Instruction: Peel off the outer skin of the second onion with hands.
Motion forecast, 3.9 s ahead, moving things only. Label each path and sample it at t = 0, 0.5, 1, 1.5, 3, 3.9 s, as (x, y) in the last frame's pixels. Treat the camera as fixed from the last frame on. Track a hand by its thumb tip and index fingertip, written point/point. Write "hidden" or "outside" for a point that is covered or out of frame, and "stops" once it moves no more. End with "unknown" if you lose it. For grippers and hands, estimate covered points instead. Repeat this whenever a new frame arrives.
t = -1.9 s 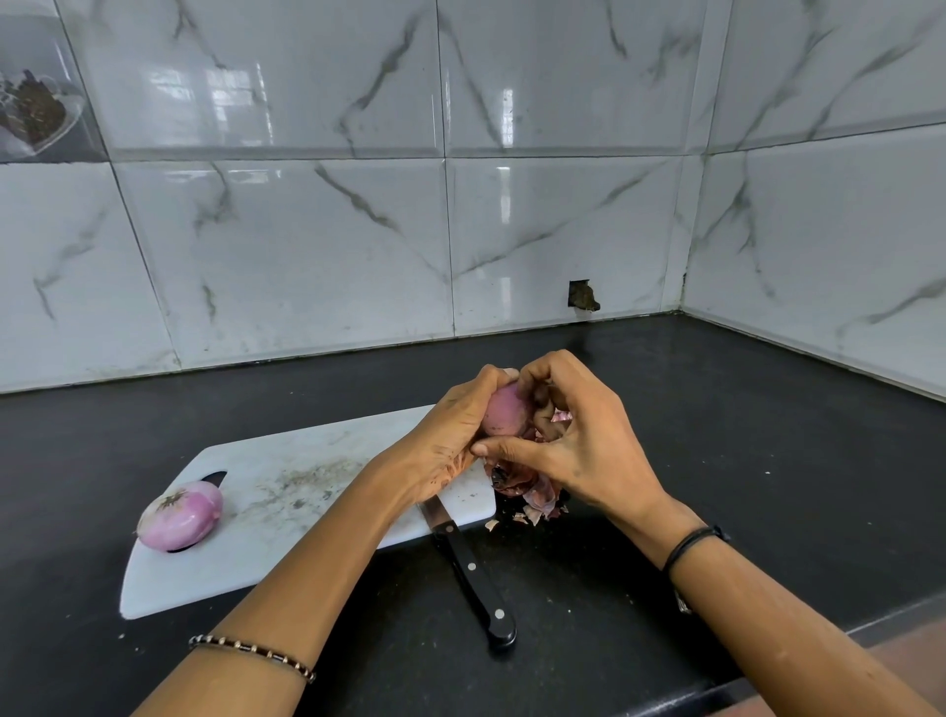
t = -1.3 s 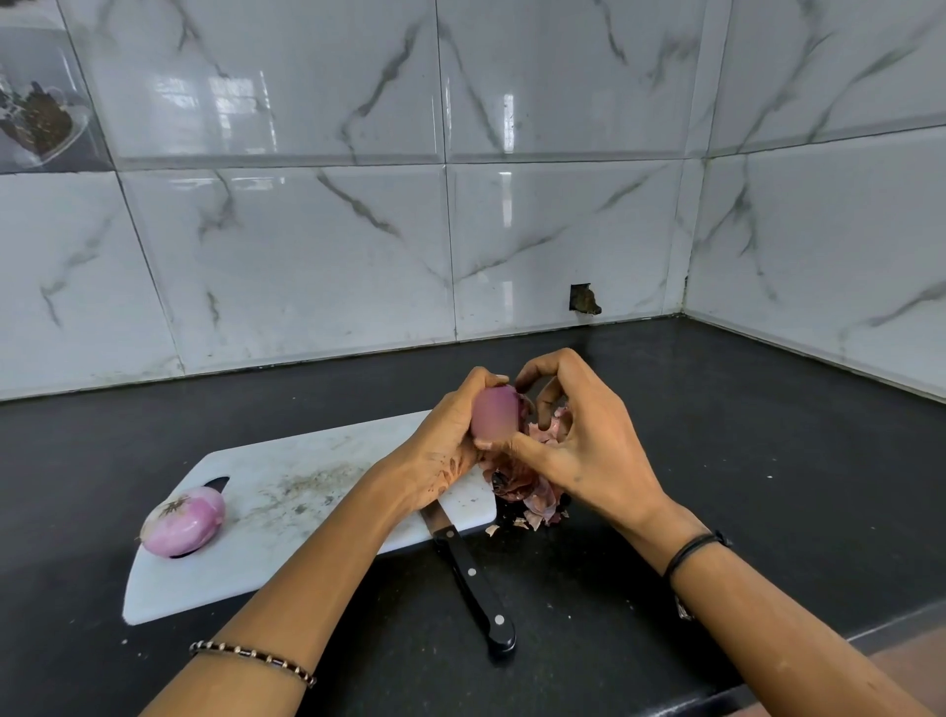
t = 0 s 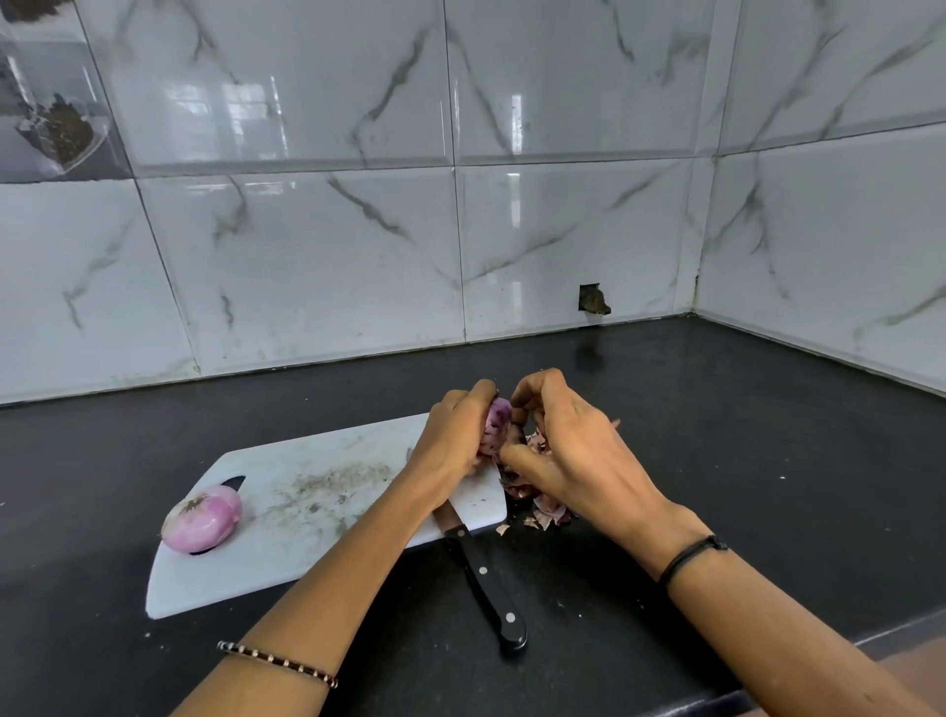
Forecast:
small red onion: (495, 424) (486, 410) (499, 397) (511, 400) (501, 409) (494, 400)
left hand: (495, 387)/(503, 438) (484, 376)/(498, 413) (486, 363)/(526, 391) (500, 360)/(531, 394) (492, 381)/(514, 415) (482, 346)/(515, 405)
right hand: (503, 441)/(517, 406) (520, 413)/(497, 380) (496, 420)/(511, 392) (495, 434)/(520, 397) (509, 420)/(515, 410) (516, 425)/(528, 417)

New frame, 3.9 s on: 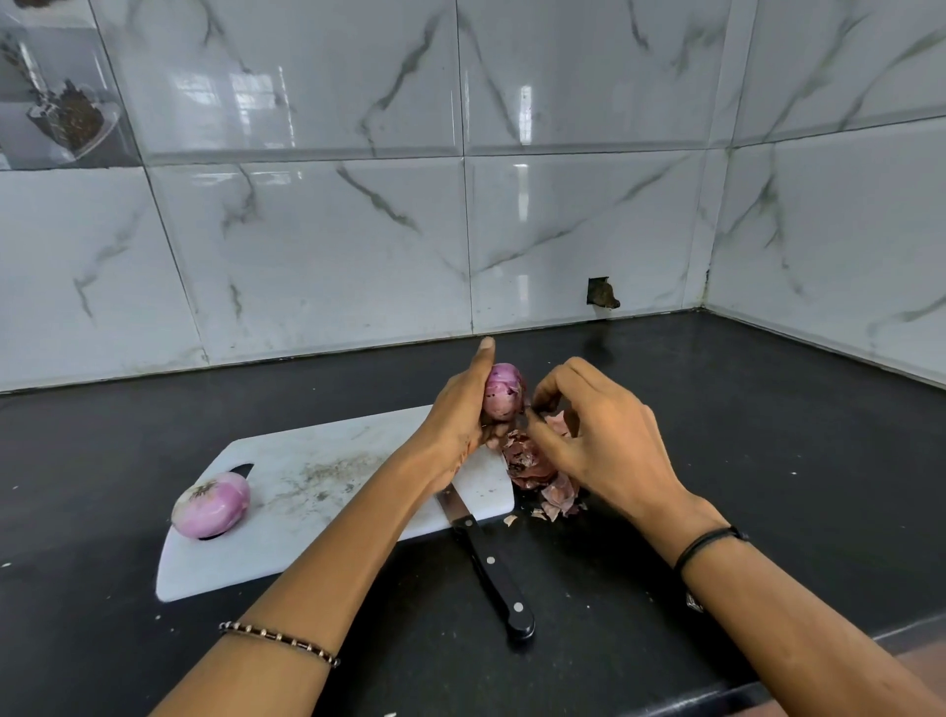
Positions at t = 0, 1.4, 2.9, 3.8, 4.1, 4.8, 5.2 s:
left hand: (491, 338)/(524, 397) (500, 346)/(528, 397) (492, 357)/(520, 397) (509, 354)/(534, 399) (505, 350)/(534, 392) (507, 352)/(542, 392) (506, 346)/(542, 392)
right hand: (524, 417)/(537, 409) (519, 413)/(524, 403) (542, 397)/(539, 390) (517, 411)/(526, 403) (512, 417)/(530, 382) (506, 430)/(529, 362) (504, 422)/(529, 370)

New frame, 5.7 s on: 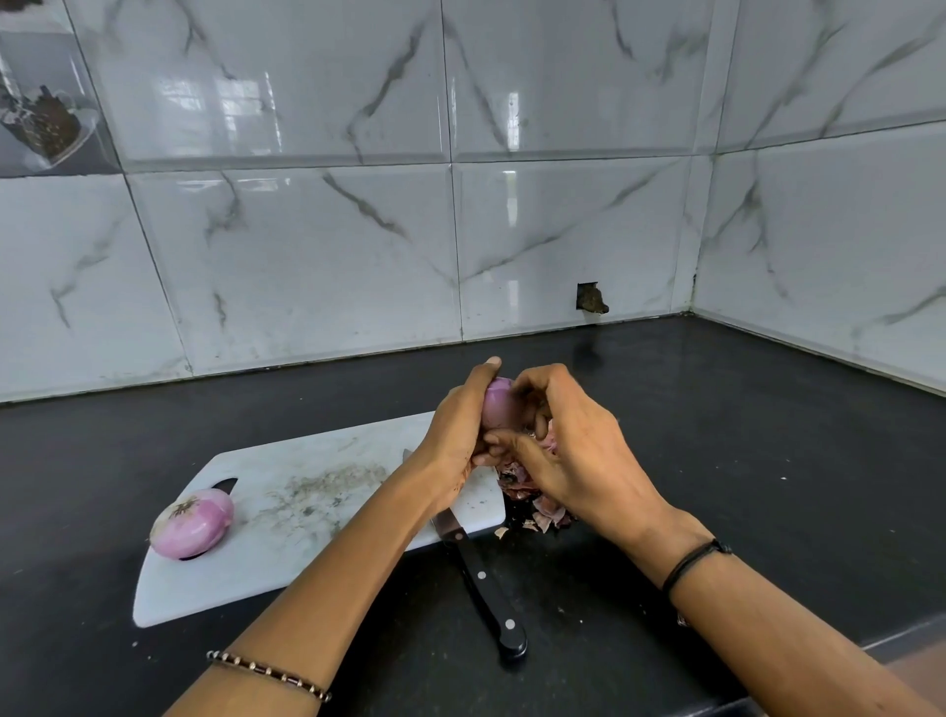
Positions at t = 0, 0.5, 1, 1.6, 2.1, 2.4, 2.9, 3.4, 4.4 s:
left hand: (501, 358)/(529, 407) (498, 361)/(525, 407) (494, 359)/(521, 403) (501, 361)/(528, 399) (500, 362)/(527, 392) (499, 359)/(532, 394) (482, 351)/(521, 382) (495, 346)/(522, 394) (466, 360)/(510, 420)
right hand: (501, 435)/(508, 392) (497, 436)/(515, 382) (492, 432)/(520, 385) (484, 435)/(503, 421) (488, 430)/(504, 394) (486, 429)/(513, 417) (508, 411)/(505, 392) (507, 438)/(521, 425) (552, 399)/(573, 417)

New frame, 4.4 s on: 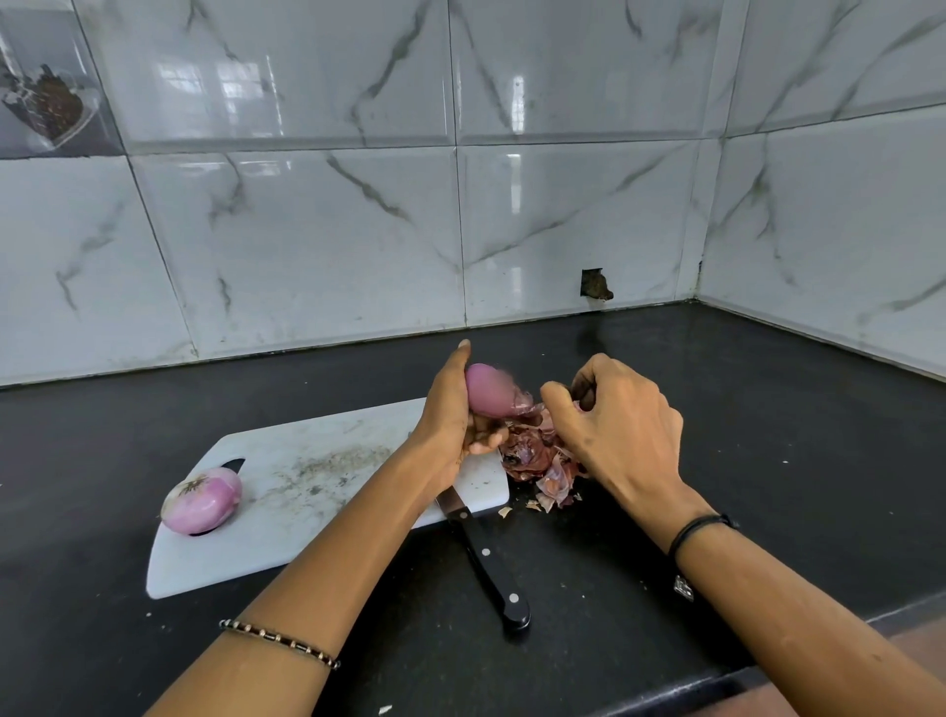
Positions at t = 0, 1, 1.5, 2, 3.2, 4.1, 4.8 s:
left hand: (471, 343)/(514, 403) (480, 352)/(511, 404) (486, 373)/(500, 411) (486, 373)/(495, 410) (490, 378)/(491, 415) (477, 352)/(502, 402) (520, 337)/(513, 373)
right hand: (556, 382)/(577, 401) (528, 394)/(526, 390) (481, 438)/(501, 399) (483, 434)/(505, 419) (480, 437)/(499, 406) (490, 414)/(516, 411) (525, 391)/(528, 394)

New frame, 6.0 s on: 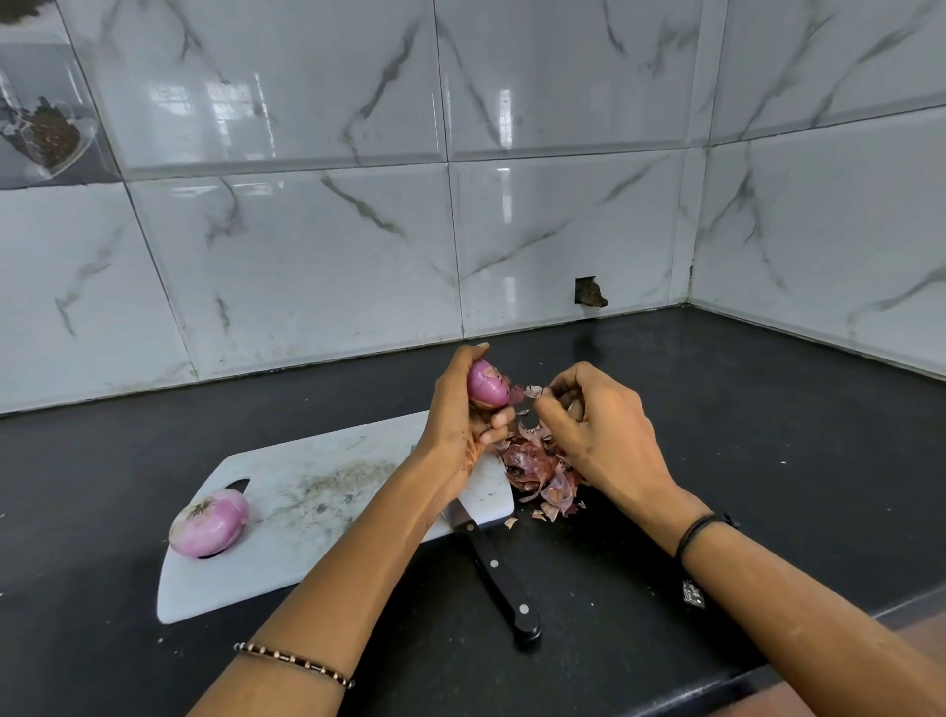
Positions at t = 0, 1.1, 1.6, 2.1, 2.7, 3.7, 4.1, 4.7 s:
small red onion: (488, 384) (502, 420) (500, 419) (494, 428) (476, 414) (501, 411) (513, 422) (516, 425)
left hand: (487, 351)/(502, 382) (477, 342)/(515, 418) (486, 340)/(510, 437) (477, 346)/(512, 432) (448, 350)/(471, 422) (498, 366)/(508, 420) (528, 372)/(532, 436) (520, 364)/(526, 443)
right hand: (538, 393)/(548, 397) (485, 460)/(504, 399) (480, 460)/(527, 427) (498, 429)/(497, 405) (516, 424)/(509, 424) (507, 399)/(522, 379) (490, 458)/(516, 384) (492, 450)/(507, 410)

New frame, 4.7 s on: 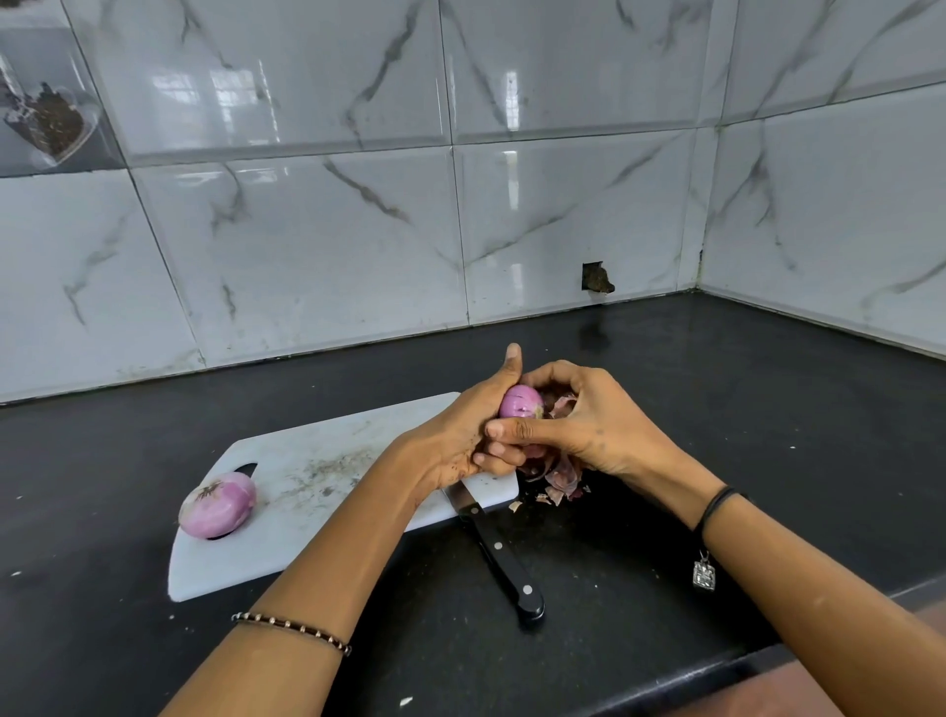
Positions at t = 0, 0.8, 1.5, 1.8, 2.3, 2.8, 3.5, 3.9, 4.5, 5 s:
small red onion: (520, 409) (510, 407) (527, 411) (524, 413) (509, 391) (480, 383) (504, 391) (534, 363) (513, 352) (504, 363)
left hand: (525, 348)/(530, 427) (510, 341)/(547, 416) (506, 333)/(568, 392) (497, 331)/(560, 423) (483, 331)/(543, 398) (438, 336)/(514, 386) (473, 344)/(508, 383) (523, 330)/(539, 377) (498, 323)/(520, 345) (492, 339)/(532, 347)
right hand: (496, 434)/(511, 394) (526, 355)/(504, 396) (548, 336)/(510, 392) (518, 369)/(517, 393) (519, 368)/(529, 371) (525, 385)/(527, 379) (516, 376)/(512, 378) (561, 336)/(522, 373) (531, 367)/(538, 349) (510, 397)/(533, 359)

